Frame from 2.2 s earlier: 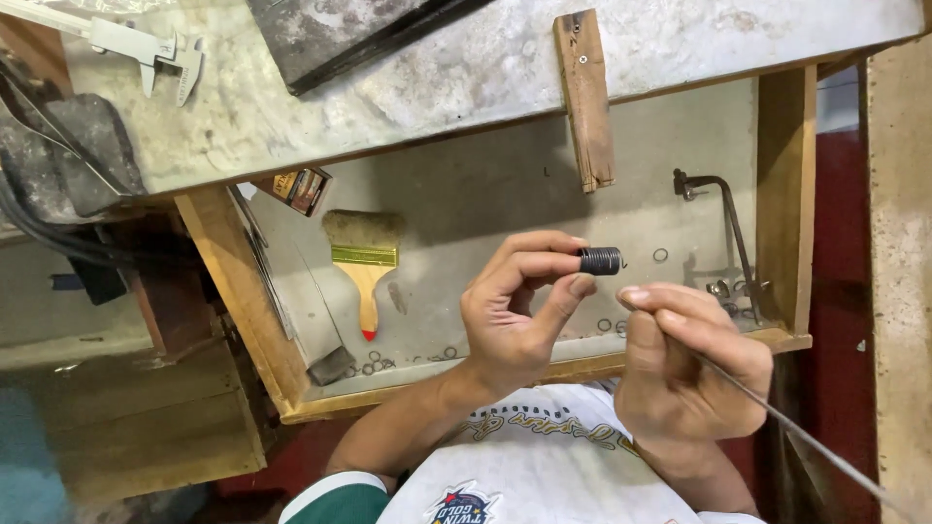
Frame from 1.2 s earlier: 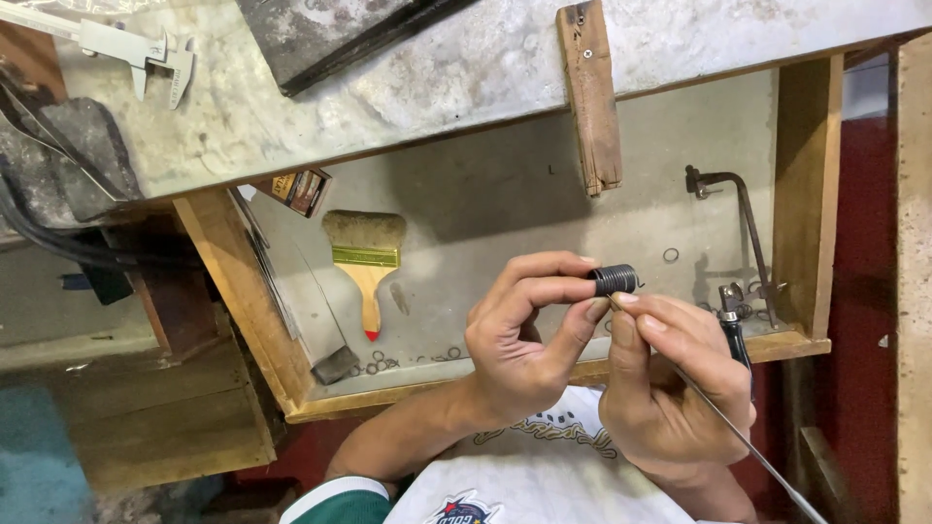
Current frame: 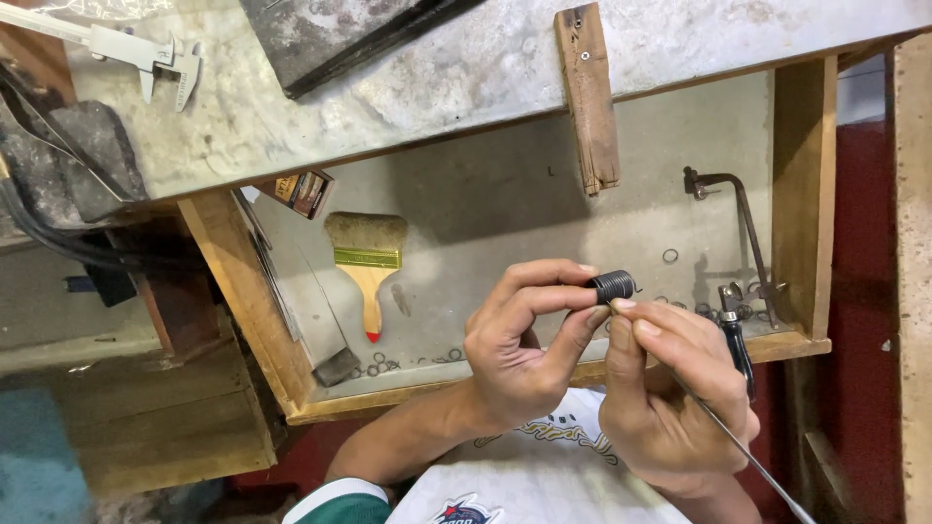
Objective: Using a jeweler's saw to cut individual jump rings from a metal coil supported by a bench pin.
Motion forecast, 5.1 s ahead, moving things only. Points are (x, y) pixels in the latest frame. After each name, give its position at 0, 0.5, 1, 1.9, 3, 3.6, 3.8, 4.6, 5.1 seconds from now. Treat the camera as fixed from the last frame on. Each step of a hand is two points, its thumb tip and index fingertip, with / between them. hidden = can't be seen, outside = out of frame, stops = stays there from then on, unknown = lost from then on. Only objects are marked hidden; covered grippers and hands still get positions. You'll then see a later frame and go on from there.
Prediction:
dark metal wire coil: (613, 285) (612, 289) (610, 311) (611, 355) (608, 381) (611, 371) (613, 365) stops
thin metal needle file: (722, 425) (822, 446) (761, 24) (725, 111) hidden hidden hidden hidden hidden
left hand: (597, 306)/(590, 296) (594, 302)/(590, 292) (592, 319)/(593, 301) (600, 353)/(619, 343) (589, 372)/(607, 369) (597, 369)/(612, 363) (600, 366)/(613, 360) (599, 361)/(612, 353) (598, 362)/(608, 354)
right hand: (622, 322)/(655, 333) (672, 348)/(712, 331) (765, 62)/(759, 38) (602, 366)/(641, 340) (600, 393)/(634, 381) (605, 380)/(638, 369) (604, 377)/(639, 361) stops

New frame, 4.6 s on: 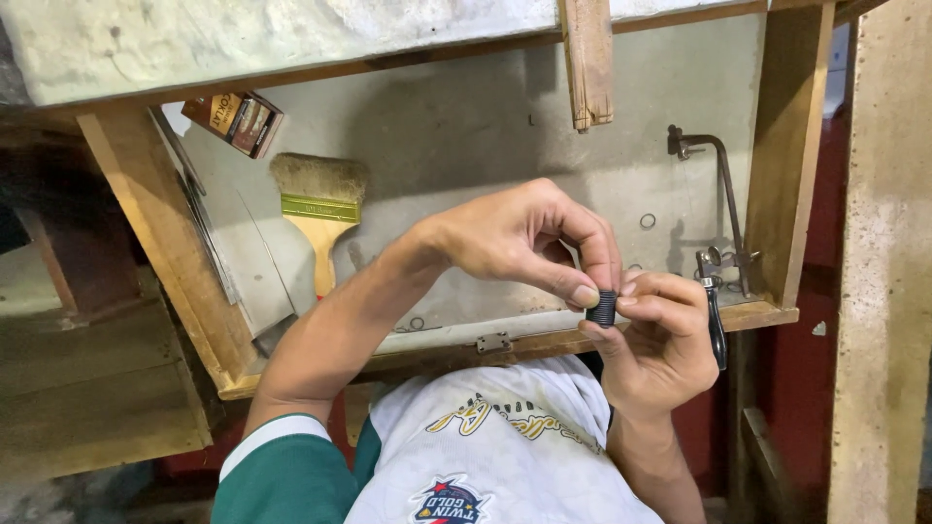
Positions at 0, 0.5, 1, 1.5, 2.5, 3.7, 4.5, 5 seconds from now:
dark metal wire coil: (601, 307) (599, 308) (592, 326) (589, 328) (628, 249) (591, 204) (576, 168) (573, 161)
jeweler's saw with black handle: (734, 229) (734, 229) (734, 229) (734, 229) (734, 229) (778, 191) (750, 165) (739, 162)
left hand: (591, 306)/(604, 299) (589, 307)/(599, 299) (577, 316)/(593, 314) (574, 315)/(589, 315) (532, 86)/(529, 80) (582, 197)/(582, 192) (560, 168)/(560, 161) (556, 164)/(560, 150)
right hand: (591, 323)/(627, 306) (589, 324)/(624, 306) (582, 340)/(621, 327) (579, 341)/(617, 329) (632, 262)/(642, 248) (690, 277)/(700, 271) (569, 173)/(601, 169) (569, 167)/(599, 157)

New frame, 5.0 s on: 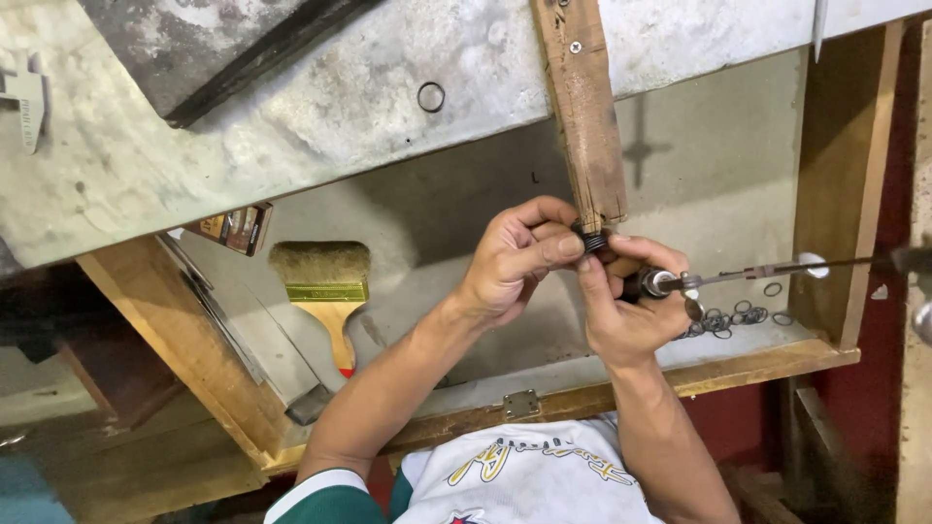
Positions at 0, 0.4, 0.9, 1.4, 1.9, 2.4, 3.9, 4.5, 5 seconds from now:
left hand: (571, 244)/(574, 223) (573, 237)/(578, 220) (579, 235)/(583, 224) (584, 231)/(584, 223) (578, 226)/(576, 221) (583, 222)/(578, 206) (586, 240)/(582, 213) stops

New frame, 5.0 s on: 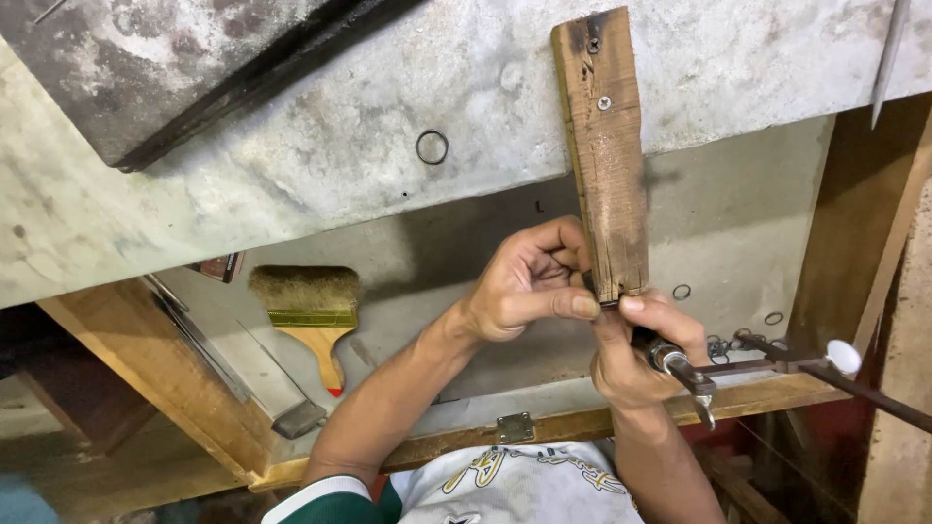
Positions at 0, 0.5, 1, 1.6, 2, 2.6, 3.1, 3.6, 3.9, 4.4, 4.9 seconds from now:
jeweler's saw with black handle: (810, 367) (805, 356) (804, 352) (808, 352) (794, 352) (626, 316) (631, 306) (669, 303) (685, 296) (624, 306) (623, 305)
left hand: (597, 304)/(595, 268) (597, 304)/(591, 268) (594, 301)/(586, 268) (598, 302)/(594, 269) (589, 310)/(585, 280) (595, 300)/(583, 276) (597, 299)/(590, 276) (602, 302)/(597, 276) (591, 306)/(577, 282) (595, 306)/(583, 282) (597, 308)/(585, 283)
right hand: (597, 296)/(629, 305) (593, 298)/(628, 305) (593, 298)/(631, 304) (608, 334)/(653, 304) (654, 379)/(645, 346) (620, 347)/(616, 325) (616, 350)/(619, 319) (630, 340)/(632, 310) (615, 364)/(625, 326) (600, 359)/(609, 341) (597, 357)/(603, 338)

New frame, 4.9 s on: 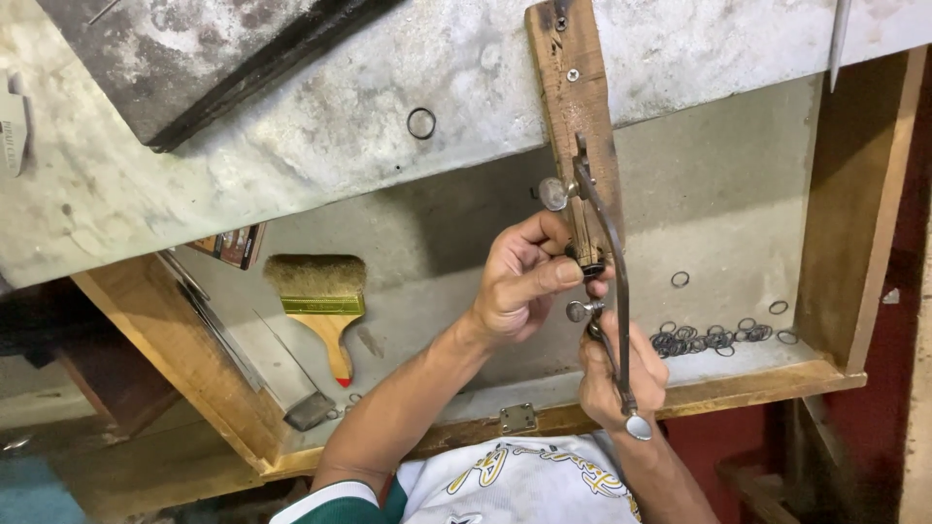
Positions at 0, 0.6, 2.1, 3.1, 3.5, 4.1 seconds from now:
jeweler's saw with black handle: (617, 284) (625, 285) (609, 284) (603, 283) (604, 286) (602, 319)
left hand: (582, 274)/(573, 254) (576, 273)/(562, 258) (559, 254)/(578, 247) (558, 249)/(587, 240) (571, 255)/(581, 241) (571, 254)/(579, 244)
right hand: (593, 336)/(598, 317) (598, 353)/(608, 322) (594, 366)/(609, 323) (601, 363)/(609, 324) (600, 364)/(607, 324) (603, 387)/(610, 349)

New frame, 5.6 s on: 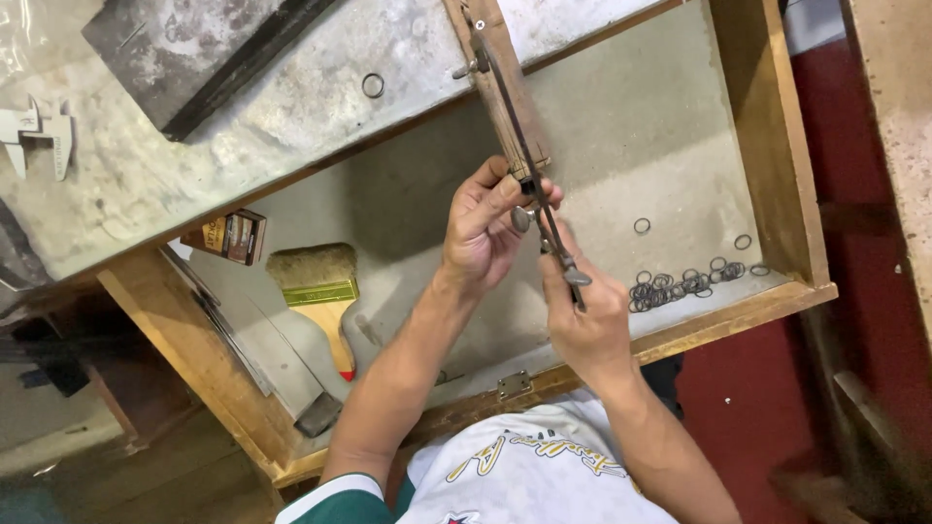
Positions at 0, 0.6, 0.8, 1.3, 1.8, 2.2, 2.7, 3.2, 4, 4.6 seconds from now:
jeweler's saw with black handle: (533, 178) (550, 241) (528, 173) (539, 229) (540, 216) (536, 205) (528, 173) (543, 237) (541, 221) (535, 197)
right hand: (550, 269)/(547, 229) (555, 302)/(557, 261) (546, 269)/(545, 232) (556, 296)/(554, 254) (555, 288)/(553, 249) (553, 279)/(548, 238) (552, 278)/(549, 237) (553, 297)/(551, 254) (550, 294)/(546, 249) (552, 284)/(548, 242)

